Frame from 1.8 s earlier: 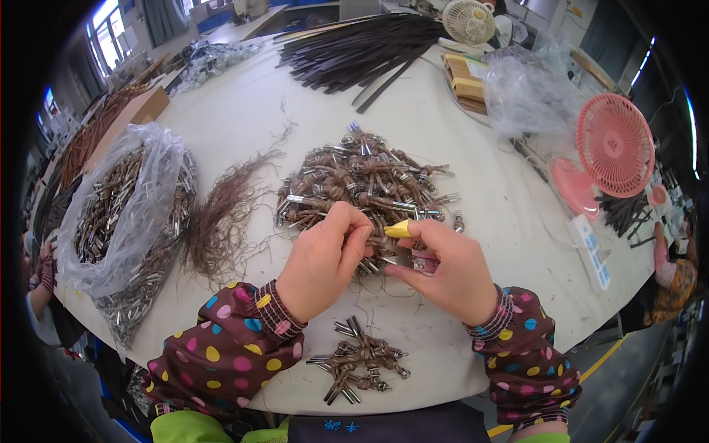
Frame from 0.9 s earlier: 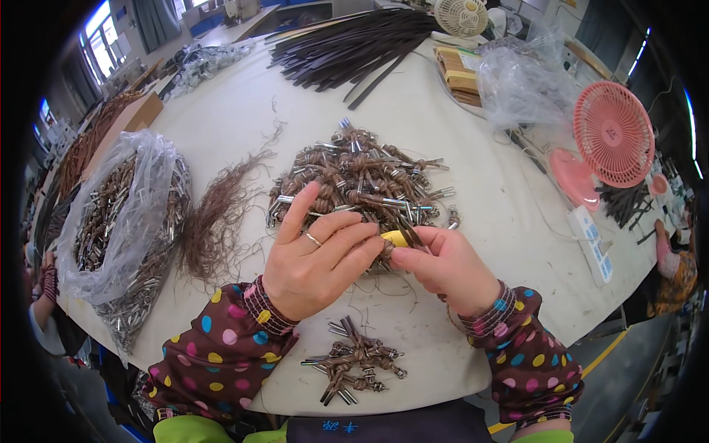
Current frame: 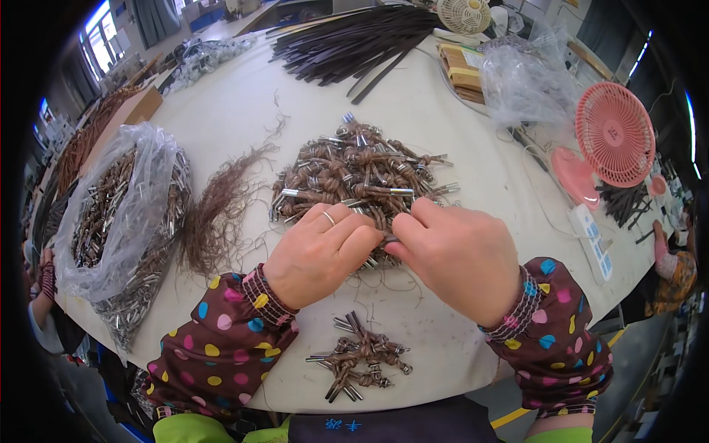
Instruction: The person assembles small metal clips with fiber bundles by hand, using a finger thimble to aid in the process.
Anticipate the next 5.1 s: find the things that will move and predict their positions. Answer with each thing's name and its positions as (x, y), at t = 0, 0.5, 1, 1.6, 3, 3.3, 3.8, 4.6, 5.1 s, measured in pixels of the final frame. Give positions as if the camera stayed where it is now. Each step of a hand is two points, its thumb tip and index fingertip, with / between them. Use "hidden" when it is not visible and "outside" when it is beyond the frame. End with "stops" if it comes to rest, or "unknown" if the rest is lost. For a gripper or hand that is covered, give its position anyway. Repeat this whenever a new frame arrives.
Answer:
small metal thread snips: (394, 239) (423, 241) (437, 218) (430, 245) (412, 265) (356, 266) (437, 257) (434, 232) (422, 242)
knotted brown cord with metal tips: (382, 238) (373, 235) (392, 224) (377, 263) (369, 313) stops
knotted brown cord with metal tips: hidden hidden hidden hidden hidden hidden (391, 251) (382, 233) (370, 241)
left hand: (363, 249)/(368, 240) (357, 227)/(355, 218) (337, 199)/(334, 188) (376, 233)/(376, 217) (280, 293)/(299, 278) (265, 254)/(273, 230) (379, 269)/(379, 235) (300, 219)/(294, 196) (355, 247)/(352, 229)
right hand: (401, 248)/(418, 239) (394, 253)/(405, 228) (417, 231)/(411, 220) (407, 260)/(391, 232) (395, 279)/(391, 250) (364, 264)/(349, 233) (403, 262)/(420, 216) (403, 241)/(409, 207) (389, 248)/(397, 215)

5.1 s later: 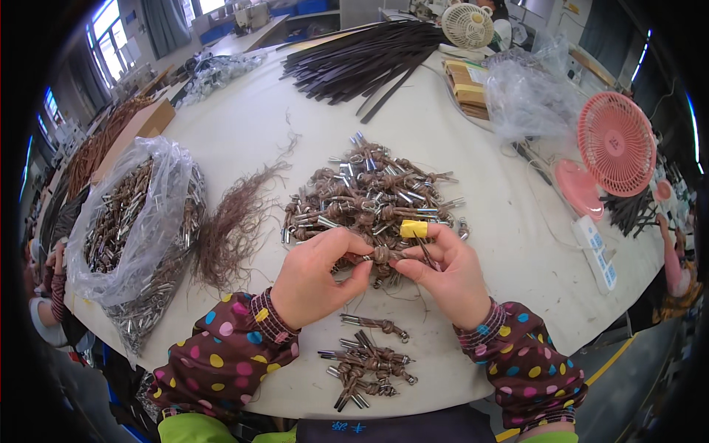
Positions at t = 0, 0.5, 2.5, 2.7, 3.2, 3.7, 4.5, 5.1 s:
small metal thread snips: (429, 258) (414, 256) (417, 253) (396, 259) (395, 263) (428, 254) (411, 261) (406, 261)
left hand: (365, 263)/(362, 246) (356, 252)/(354, 242) (357, 259)/(359, 249) (356, 265)/(361, 252) (356, 261)/(357, 251) (357, 256)/(356, 232) (346, 246)/(353, 240) (354, 257)/(359, 252)
right hand: (397, 264)/(405, 232) (391, 259)/(401, 216) (397, 262)/(416, 235) (389, 270)/(410, 259) (386, 275)/(405, 258) (399, 258)/(402, 244) (386, 266)/(381, 261) (388, 272)/(414, 247)

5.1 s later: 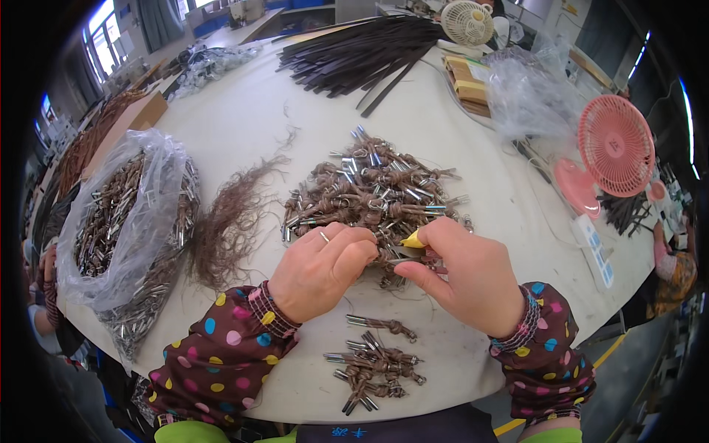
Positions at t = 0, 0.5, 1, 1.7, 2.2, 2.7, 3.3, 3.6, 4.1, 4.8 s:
small metal thread snips: (417, 259) (390, 265) (413, 272) (422, 258) (426, 254) (427, 263) (441, 247) (439, 251) (422, 260) (420, 260)
knotted brown cord with metal tips: (384, 257) (384, 264) (378, 253) (383, 254) (387, 246) (384, 259) (391, 240) (394, 243) (390, 257) (388, 253)
left hand: (361, 255)/(368, 250) (362, 267)/(375, 256) (362, 244)/(356, 233) (361, 258)/(365, 242) (383, 262)/(386, 240) (372, 251)/(392, 246) (331, 226)/(329, 221) (371, 259)/(377, 230) (372, 262)/(384, 245) (366, 261)/(376, 246)
right hand: (399, 271)/(425, 245) (414, 266)/(418, 263) (392, 278)/(400, 252) (394, 264)/(396, 251) (394, 264)/(396, 246) (404, 265)/(406, 224) (414, 249)/(423, 230) (412, 251)/(422, 233) (400, 263)/(406, 241) (396, 265)/(407, 247)

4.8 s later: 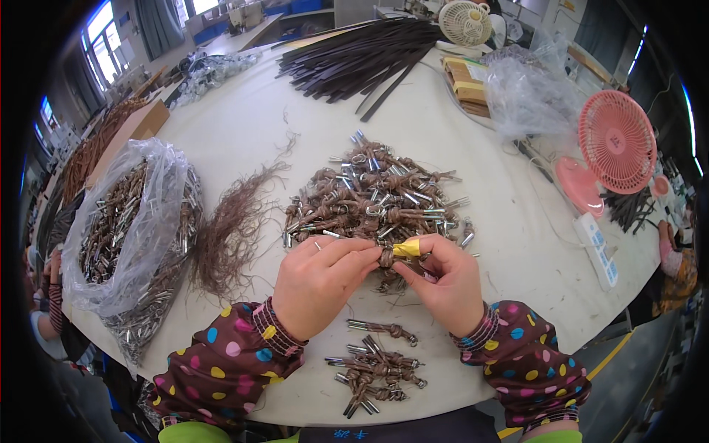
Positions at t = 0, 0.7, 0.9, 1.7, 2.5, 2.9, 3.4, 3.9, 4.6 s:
small metal thread snips: (419, 265) (419, 258) (426, 255) (384, 259) (422, 259) (420, 255) (412, 261) (413, 262) (405, 265)
knotted brown cord with metal tips: (387, 258) (385, 258) (381, 258) (371, 263) (389, 257) (386, 261) (385, 262) (388, 264) (378, 264)
left hand: (365, 266)/(374, 251) (363, 259)/(360, 254) (361, 256)/(359, 248) (367, 265)/(367, 258) (369, 268)/(375, 254) (364, 267)/(380, 245) (364, 264)/(376, 258) (361, 270)/(369, 261) (369, 263)/(365, 255)
right hand: (395, 269)/(406, 252) (401, 258)/(404, 244) (403, 258)/(422, 236) (402, 264)/(411, 264) (396, 272)/(400, 246) (398, 264)/(395, 254) (394, 266)/(395, 257) (393, 269)/(399, 251) (396, 280)/(417, 252)

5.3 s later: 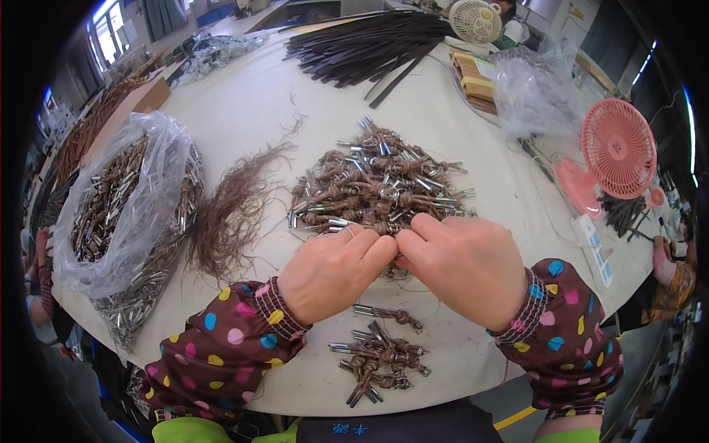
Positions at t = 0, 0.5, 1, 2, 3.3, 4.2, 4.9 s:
small metal thread snips: (418, 254) (421, 256) (420, 316) (467, 248) (454, 249) (445, 251) (435, 274)
knotted brown cord with metal tips: (393, 259) (382, 249) (398, 326) (380, 320) stops
knotted brown cord with metal tips: hidden hidden hidden (393, 230) (411, 246) (412, 252) (406, 270)
left hand: (379, 263)/(379, 254) (369, 230)/(364, 227) (359, 238)/(372, 223) (388, 214)/(384, 201) (391, 252)/(403, 218) (400, 261)/(414, 227) (398, 273)/(397, 265)
right hand: (420, 254)/(424, 252) (400, 269)/(412, 243) (405, 327)/(404, 308) (437, 248)/(445, 229) (429, 253)/(434, 233) (426, 266)/(431, 226) (426, 276)/(424, 237)

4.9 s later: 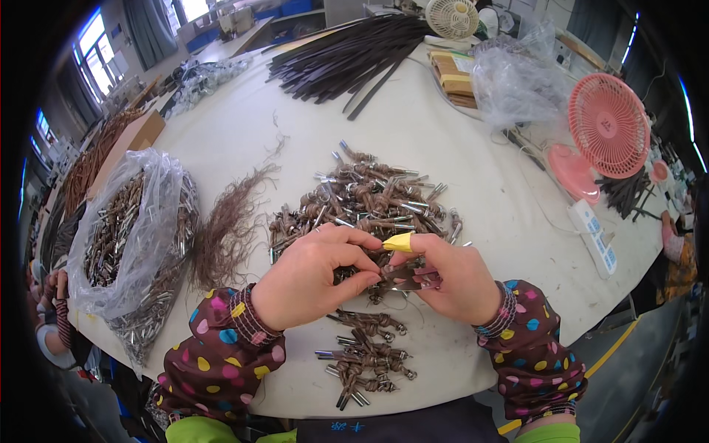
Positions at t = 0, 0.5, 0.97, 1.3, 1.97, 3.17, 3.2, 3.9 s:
small metal thread snips: (412, 279) (428, 252) (420, 260) (419, 261) (413, 256) (423, 243) stops
knotted brown cord with metal tips: (381, 277) (391, 252) (392, 250) (390, 254) (380, 260) (386, 236) (386, 236) (383, 227)
left hand: (372, 280)/(371, 273) (370, 273)/(371, 252) (370, 264)/(380, 247) (365, 259)/(375, 250) (363, 254)/(369, 243) (369, 239)/(361, 215) (374, 242)/(365, 214) (373, 235)/(374, 216)
right hand: (405, 281)/(396, 244) (405, 260)/(419, 224) (394, 264)/(412, 227) (394, 268)/(410, 226) (400, 270)/(422, 241) (398, 257)/(401, 227) (399, 255)/(400, 227) (399, 249)/(398, 231)

